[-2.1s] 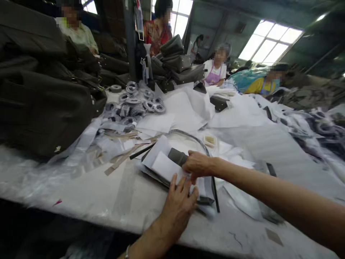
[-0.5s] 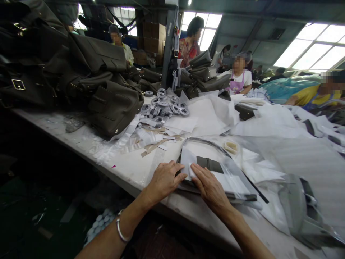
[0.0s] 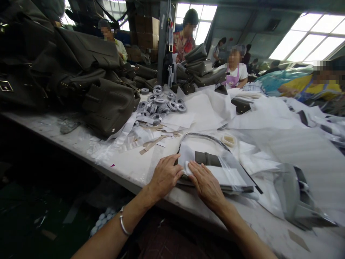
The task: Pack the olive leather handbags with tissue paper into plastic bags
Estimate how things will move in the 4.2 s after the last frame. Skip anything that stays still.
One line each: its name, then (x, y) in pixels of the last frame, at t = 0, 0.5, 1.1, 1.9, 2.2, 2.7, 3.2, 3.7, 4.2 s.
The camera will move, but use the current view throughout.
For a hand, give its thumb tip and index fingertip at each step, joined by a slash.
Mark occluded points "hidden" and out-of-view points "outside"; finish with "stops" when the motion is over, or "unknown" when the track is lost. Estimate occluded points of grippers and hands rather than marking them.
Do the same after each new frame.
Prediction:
olive handbag wrapped in tissue: (210, 168) (211, 168) (211, 169) (210, 169) (209, 169) (210, 165) (207, 167) (202, 168) (202, 169)
left hand: (183, 172)/(184, 168) (193, 175)/(188, 172) (197, 156)/(194, 150) (187, 186)/(195, 179) (188, 184)/(194, 175) (186, 174)/(195, 167) (173, 171)/(184, 167) (178, 176)/(185, 170) (179, 175)/(183, 172)
right hand: (191, 175)/(186, 165) (195, 183)/(192, 171) (196, 182)/(192, 170) (197, 187)/(194, 174) (196, 186)/(194, 172) (198, 174)/(195, 165) (228, 180)/(228, 168) (188, 183)/(185, 169) (190, 180)/(185, 171)

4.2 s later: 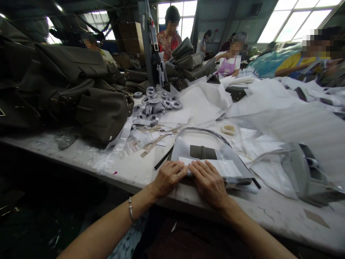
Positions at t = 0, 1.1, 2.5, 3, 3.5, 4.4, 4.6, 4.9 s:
bundle of white tissue strips: hidden hidden hidden (286, 181) (282, 183) (287, 190) (288, 190) (278, 186)
left hand: (183, 172)/(188, 169) (177, 169)/(187, 164) (171, 168)/(181, 164) unknown
right hand: (195, 175)/(189, 167) (188, 169)/(190, 166) unknown

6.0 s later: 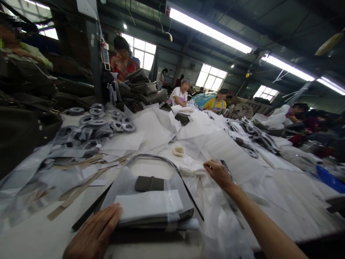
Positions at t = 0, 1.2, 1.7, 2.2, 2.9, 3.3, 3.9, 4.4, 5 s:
olive handbag wrapped in tissue: (149, 199) (149, 200) (149, 201) (142, 209) (138, 209) (142, 204) (145, 189) (142, 185) (152, 189)
bundle of white tissue strips: (216, 209) (214, 208) (215, 204) (206, 191) stops
white tissue strip: hidden hidden (213, 193) hidden (122, 199) (115, 202) (102, 199) (101, 192) (117, 211)
left hand: (103, 231)/(121, 212) (103, 232)/(120, 212) (103, 229)/(121, 212) (107, 232)/(121, 216) (108, 231)/(121, 212) (103, 230)/(118, 212) (89, 224)/(96, 203) (77, 233)/(91, 205) (102, 224)/(115, 205)
right hand: (205, 167)/(204, 168) (196, 169)/(197, 174) (202, 166)/(203, 169) unknown

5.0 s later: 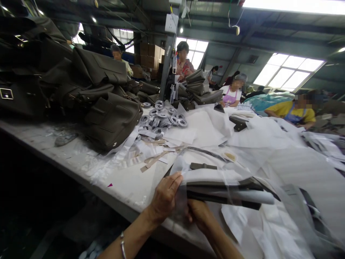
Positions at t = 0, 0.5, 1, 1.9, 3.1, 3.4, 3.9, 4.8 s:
olive handbag wrapped in tissue: (210, 180) (215, 192) stops
white tissue strip: (181, 183) (191, 201) (187, 217) (189, 210) (189, 190) (189, 184) stops
left hand: (174, 187)/(183, 178) (186, 196)/(196, 189) (188, 197)/(196, 190) (192, 200)/(194, 193) (189, 202)/(194, 198) (195, 204)/(193, 197) (189, 188)/(189, 194) (196, 204)/(199, 193)
right hand: (181, 196)/(184, 210) (187, 212)/(186, 220) (177, 255)/outside (198, 201)/(193, 197) (196, 218)/(188, 219) (194, 191)/(192, 196) (193, 183)/(192, 189) (195, 183)/(194, 185)

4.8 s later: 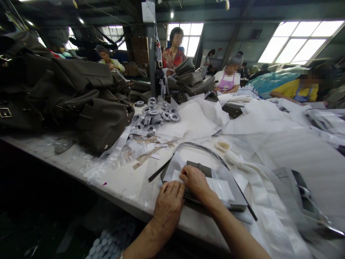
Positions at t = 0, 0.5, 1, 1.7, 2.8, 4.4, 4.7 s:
olive handbag wrapped in tissue: (199, 183) (199, 181) (200, 181) (197, 183) (196, 186) (213, 191) (213, 191)
bundle of white tissue strips: (259, 191) (259, 191) (259, 191) (259, 191) (259, 191) (270, 206) (262, 201)
white tissue strip: (177, 176) (180, 175) (180, 174) (181, 177) (178, 175) (182, 187) (182, 187)
piece of clear tape: hidden hidden (325, 222) (289, 214) (182, 175) (179, 186) hidden
left hand: (182, 194)/(185, 185) (175, 191)/(184, 185) (173, 190)/(184, 184) (174, 193)/(184, 185) (180, 194)/(184, 185) unknown
right hand: (183, 175)/(182, 178) (342, 208)/(338, 209) (330, 208)/(332, 215) (293, 218)/(299, 225) (181, 177)/(181, 167) (248, 166)/(245, 155) (242, 163)/(241, 160)

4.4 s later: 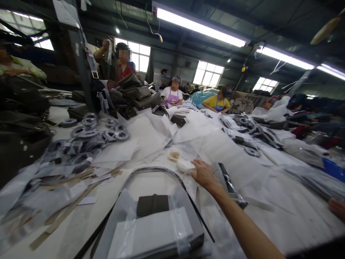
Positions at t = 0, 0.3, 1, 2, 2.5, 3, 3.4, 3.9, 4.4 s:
bundle of white tissue strips: (213, 205) (208, 202) (244, 213) (248, 241) (238, 244) (229, 241) (229, 239) (209, 201) (200, 183)
white tissue strip: hidden hidden hidden hidden hidden hidden hidden (185, 161) (154, 148)
right hand: (194, 172)/(191, 162) (190, 170)/(189, 168) (234, 190)/(230, 190) (254, 225)/(237, 201) (234, 221)/(225, 211) (220, 214)/(213, 209) (221, 213)/(212, 203) unknown

